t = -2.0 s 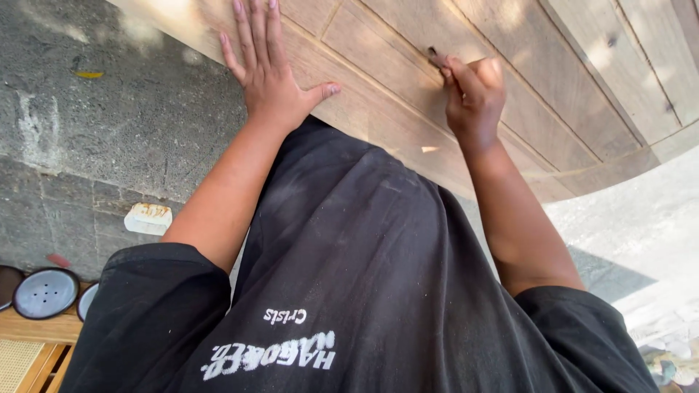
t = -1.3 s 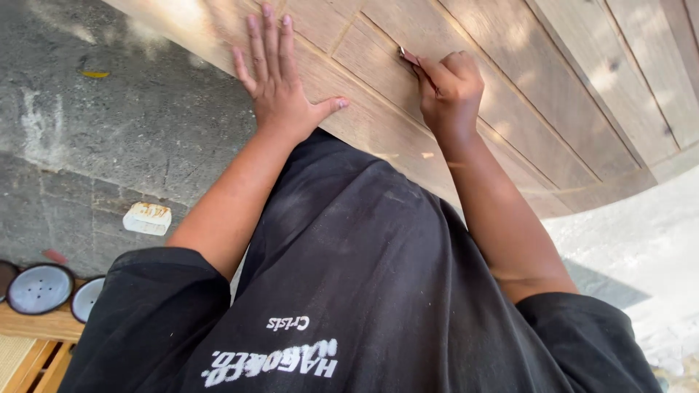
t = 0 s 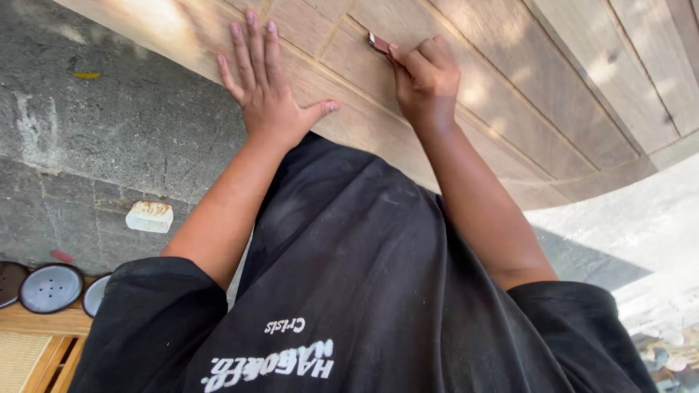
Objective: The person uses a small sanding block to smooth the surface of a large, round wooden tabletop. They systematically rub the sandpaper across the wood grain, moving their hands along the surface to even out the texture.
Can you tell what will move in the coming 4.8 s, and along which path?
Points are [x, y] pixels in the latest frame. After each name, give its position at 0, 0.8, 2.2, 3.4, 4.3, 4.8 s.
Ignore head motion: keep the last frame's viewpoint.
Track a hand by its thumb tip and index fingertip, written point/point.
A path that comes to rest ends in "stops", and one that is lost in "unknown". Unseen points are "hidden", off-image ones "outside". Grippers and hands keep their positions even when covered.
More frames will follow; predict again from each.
small folded reddish-brown sandpaper: [380, 45] [382, 41] [401, 68] [364, 53] [443, 74] hidden
left hand: [347, 105]/[273, 30] [346, 104]/[274, 28] [353, 116]/[284, 41] [337, 106]/[257, 37] [331, 106]/[252, 38] [327, 83]/[246, 22]
right hand: [403, 54]/[403, 59] [400, 53]/[394, 50] [411, 76]/[408, 77] [388, 63]/[378, 55] [445, 85]/[454, 81] [394, 55]/[398, 48]

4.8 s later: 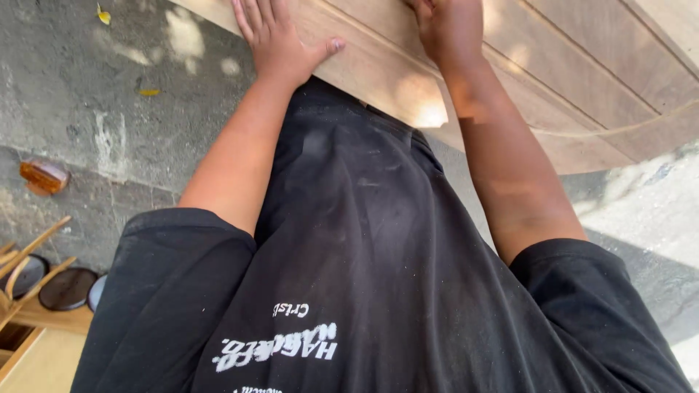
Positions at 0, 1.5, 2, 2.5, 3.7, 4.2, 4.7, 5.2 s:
small folded reddish-brown sandpaper: hidden [435, 39] [416, 25] [435, 45] [470, 52] [441, 43] [419, 28] [426, 35]
left hand: [346, 42]/outside outside/[158, 5] outside/[163, 14] outside/[162, 7] outside/[155, 13] outside/[148, 9] outside/[148, 19] outside/[143, 12]
right hand: outside [436, 34]/[437, 36] [423, 26]/[425, 30] [438, 37]/[442, 45] [468, 48]/[469, 55] [444, 37]/[447, 39] [436, 32]/[433, 37] [428, 45]/[430, 40]

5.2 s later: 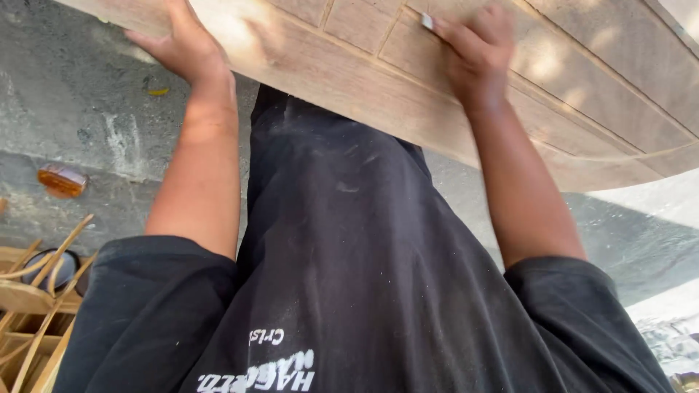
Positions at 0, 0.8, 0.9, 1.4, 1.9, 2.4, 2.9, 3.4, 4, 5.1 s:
small folded reddish-brown sandpaper: [430, 24] [472, 25] [472, 13] outside outside [492, 47] outside [510, 58] [505, 47] [493, 46]
left hand: outside/[125, 23] outside outside outside outside outside outside outside outside outside
right hand: [433, 35]/[435, 29] [486, 15]/[477, 19] [482, 13]/[476, 16] outside [453, 9]/outside [501, 51]/[497, 42] [444, 10]/outside [516, 57]/[512, 56] [504, 46]/[500, 43] [497, 43]/[490, 44]

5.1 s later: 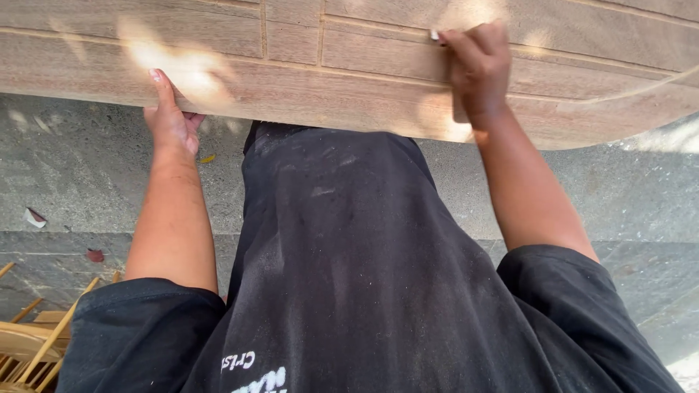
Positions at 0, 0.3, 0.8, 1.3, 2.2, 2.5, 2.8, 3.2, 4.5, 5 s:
small folded reddish-brown sandpaper: [438, 36] [391, 28] [357, 23] [414, 40] [404, 36] [401, 35] [376, 42] [358, 40] [359, 45] [330, 46]
left hand: [150, 72]/[165, 79] [150, 73]/[163, 81] [152, 75]/[168, 84] [156, 78]/[164, 82] [146, 81]/[164, 86] [150, 84]/[168, 88] [153, 84]/[169, 91] [163, 83]/[174, 85] [159, 91]/[175, 96] [162, 91]/[176, 94]
right hand: [439, 32]/[434, 35] [407, 27]/[396, 25] [372, 25]/[364, 24] [426, 36]/[414, 39] [424, 7]/[430, 35] [408, 29]/[403, 28] [386, 34]/[377, 35] [371, 33]/[364, 35] [365, 38]/[362, 37] [356, 46]/[342, 42]

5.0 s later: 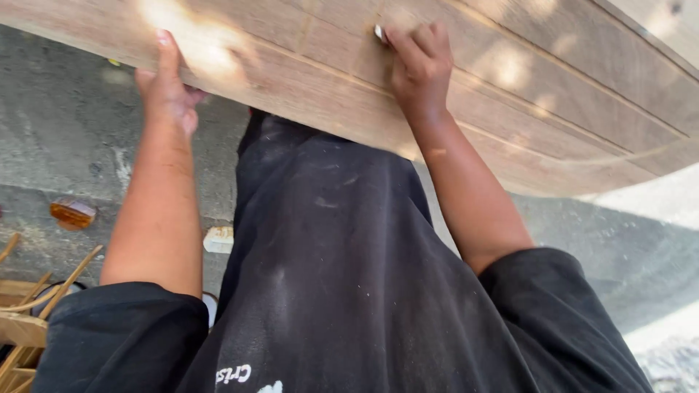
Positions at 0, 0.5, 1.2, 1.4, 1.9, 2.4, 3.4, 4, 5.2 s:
small folded reddish-brown sandpaper: [381, 35] [476, 46] [513, 62] [517, 60] [515, 60] [502, 74] [482, 25] [481, 23] [500, 7]
left hand: [167, 35]/[174, 39] [181, 50]/[184, 71] [434, 4]/outside [441, 5]/outside [439, 4]/outside [460, 45]/[466, 21] [471, 18]/[482, 15] [470, 9]/[485, 4] outside
right hand: [408, 42]/[395, 34] [483, 52]/[479, 43] [507, 65]/[516, 63] [509, 63]/[518, 59] [508, 59]/[519, 55] [494, 80]/[506, 70] [506, 70]/[541, 57] [499, 63]/[536, 44] [519, 55]/[547, 42]

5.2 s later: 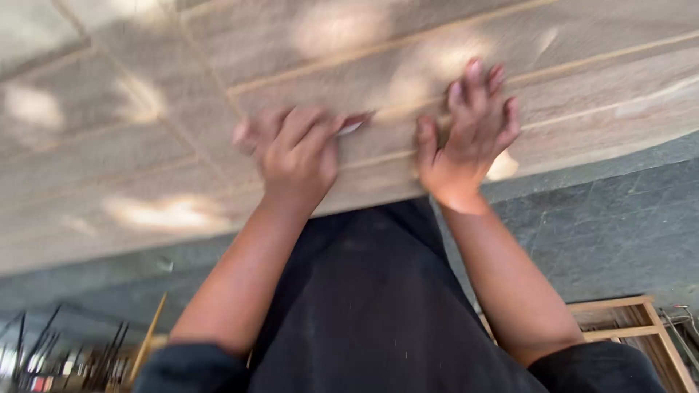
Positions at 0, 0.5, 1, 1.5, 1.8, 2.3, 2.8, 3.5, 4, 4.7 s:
small folded reddish-brown sandpaper: [353, 123] [409, 129] [386, 184] [402, 153] [500, 132] [554, 124] [528, 131] [539, 129] [450, 153] [463, 155]
left hand: [329, 119]/[333, 118] [386, 129]/[393, 126] [388, 176]/[381, 180] [399, 146]/[400, 150] [480, 125]/[477, 131] [541, 122]/[540, 129] [516, 125]/[515, 133] [527, 123]/[523, 132] [436, 155]/[446, 153] [445, 153]/[459, 154]
right hand: [427, 112]/[453, 80] [458, 123]/[483, 97] [577, 152]/[607, 131] [609, 118]/[668, 99] [607, 110]/[665, 95] [600, 115]/[648, 102] [602, 119]/[643, 110] [608, 118]/[652, 107] [630, 112]/[690, 97] [688, 90]/outside

